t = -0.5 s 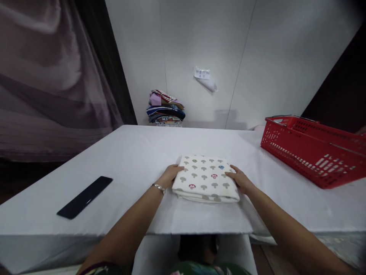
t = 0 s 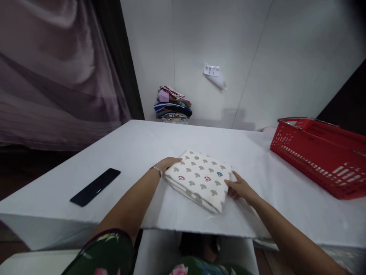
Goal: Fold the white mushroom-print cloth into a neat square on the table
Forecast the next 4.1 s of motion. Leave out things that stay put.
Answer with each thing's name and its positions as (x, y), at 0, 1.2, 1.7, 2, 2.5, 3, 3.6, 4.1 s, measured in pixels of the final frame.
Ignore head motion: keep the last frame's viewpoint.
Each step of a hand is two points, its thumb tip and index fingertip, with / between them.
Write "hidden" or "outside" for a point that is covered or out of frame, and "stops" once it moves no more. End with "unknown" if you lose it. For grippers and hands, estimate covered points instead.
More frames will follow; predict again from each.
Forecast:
white mushroom-print cloth: (200, 179) (206, 175) (209, 172) (208, 172) stops
left hand: (183, 160)/(182, 163) (174, 160)/(173, 160) (180, 168)/(178, 171) (180, 167)/(179, 171) (179, 167)/(179, 171) (177, 166)/(178, 170) (175, 166)/(177, 169) (177, 168)/(176, 174)
right hand: (225, 179)/(232, 170) (225, 167)/(227, 163) (193, 179)/(193, 177) (193, 179)/(192, 178) (192, 179)/(192, 176) (193, 177)/(192, 177) (193, 184)/(192, 179) (194, 180)/(193, 176)

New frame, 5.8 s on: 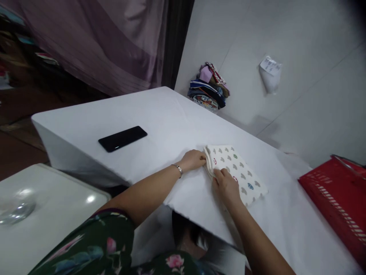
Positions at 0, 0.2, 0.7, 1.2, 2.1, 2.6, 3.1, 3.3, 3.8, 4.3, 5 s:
white mushroom-print cloth: (236, 175) (233, 173) (230, 177) (227, 178) (233, 175) (233, 175) (234, 175) (234, 175) (234, 176) (233, 173) (230, 171)
left hand: (204, 161)/(206, 163) (207, 159)/(210, 157) (209, 166)/(211, 164) (208, 166)/(209, 164) (208, 166)/(213, 162) (208, 162)/(214, 163) (207, 159)/(209, 162) (206, 156)/(207, 158) (205, 149)/(201, 149) (202, 149)/(203, 145) (213, 162)/(215, 158)
right hand: (217, 178)/(214, 175) (216, 178)/(214, 174) (229, 167)/(227, 161) (224, 153)/(225, 146) (221, 179)/(220, 176) (219, 180)/(217, 178) (216, 187)/(215, 177) (217, 187)/(213, 178) (217, 186)/(212, 178) (218, 186)/(213, 178) (232, 183)/(232, 173)

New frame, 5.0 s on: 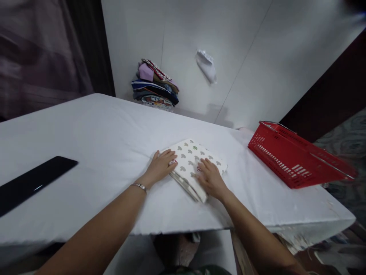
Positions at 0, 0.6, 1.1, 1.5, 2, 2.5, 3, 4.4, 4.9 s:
white mushroom-print cloth: (194, 165) (194, 165) (195, 166) (196, 166) (197, 166) (196, 166) (196, 166) (197, 170) (208, 163)
left hand: (176, 163)/(178, 158) (175, 163)/(178, 158) (176, 164)/(179, 159) (180, 168)/(179, 164) (176, 173)/(183, 170) (173, 171)/(179, 171) (172, 169)/(175, 170) (168, 161)/(165, 153) (169, 161)/(167, 154)
right hand: (198, 176)/(196, 166) (197, 178)/(196, 168) (199, 176)/(197, 169) (191, 187)/(191, 183) (193, 185)/(191, 186) (189, 190)/(189, 187) (191, 191)/(189, 191) (201, 153)/(203, 153) (215, 153)/(216, 157)

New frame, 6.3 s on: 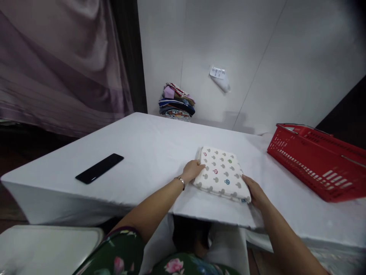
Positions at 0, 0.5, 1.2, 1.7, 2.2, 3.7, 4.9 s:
left hand: (204, 166)/(200, 170) (207, 160)/(201, 164) (205, 153)/(200, 157) (202, 152)/(198, 154) (209, 159)/(205, 153) (208, 186)/(212, 175) (197, 187)/(204, 178)
right hand: (241, 177)/(238, 177) (240, 176)/(239, 176) (239, 176)/(237, 178) (241, 176)/(237, 177) (235, 158)/(235, 162) (242, 191)/(245, 177) (246, 194)/(245, 178)

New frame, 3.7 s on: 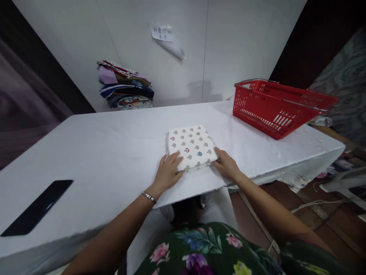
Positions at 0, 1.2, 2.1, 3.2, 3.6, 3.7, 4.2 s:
white mushroom-print cloth: (190, 147) (191, 150) (188, 150) (186, 150) (185, 153) stops
left hand: (182, 171)/(183, 159) (172, 176)/(177, 165) (167, 170)/(169, 160) (172, 158)/(169, 155) (173, 161)/(169, 160) stops
right hand: (214, 161)/(215, 148) (218, 162)/(214, 149) (185, 158)/(184, 153) (170, 152)/(172, 153) (168, 135)/(172, 137) (167, 136)/(173, 136) (166, 136)/(170, 138)

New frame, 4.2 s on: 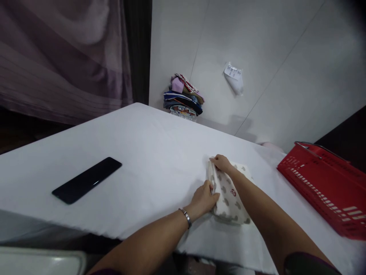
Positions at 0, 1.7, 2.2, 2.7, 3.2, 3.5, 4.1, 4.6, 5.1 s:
white mushroom-print cloth: (230, 192) (235, 195) (240, 195) (249, 196) (240, 134) (210, 172) (212, 176) stops
left hand: (217, 194)/(212, 191) (215, 196)/(212, 191) (217, 196)/(209, 178) (221, 193)/(220, 188) (207, 136)/(211, 129) (184, 189)/(189, 186) (192, 191)/(192, 185) (191, 190)/(192, 187) (192, 188)/(204, 186)
right hand: (211, 159)/(213, 163) (215, 166)/(210, 163) (231, 162)/(223, 158) (272, 158)/(262, 151) (265, 146)/(262, 138) (233, 198)/(227, 192) (234, 200)/(231, 191) (235, 197)/(227, 190) (238, 195)/(230, 190)

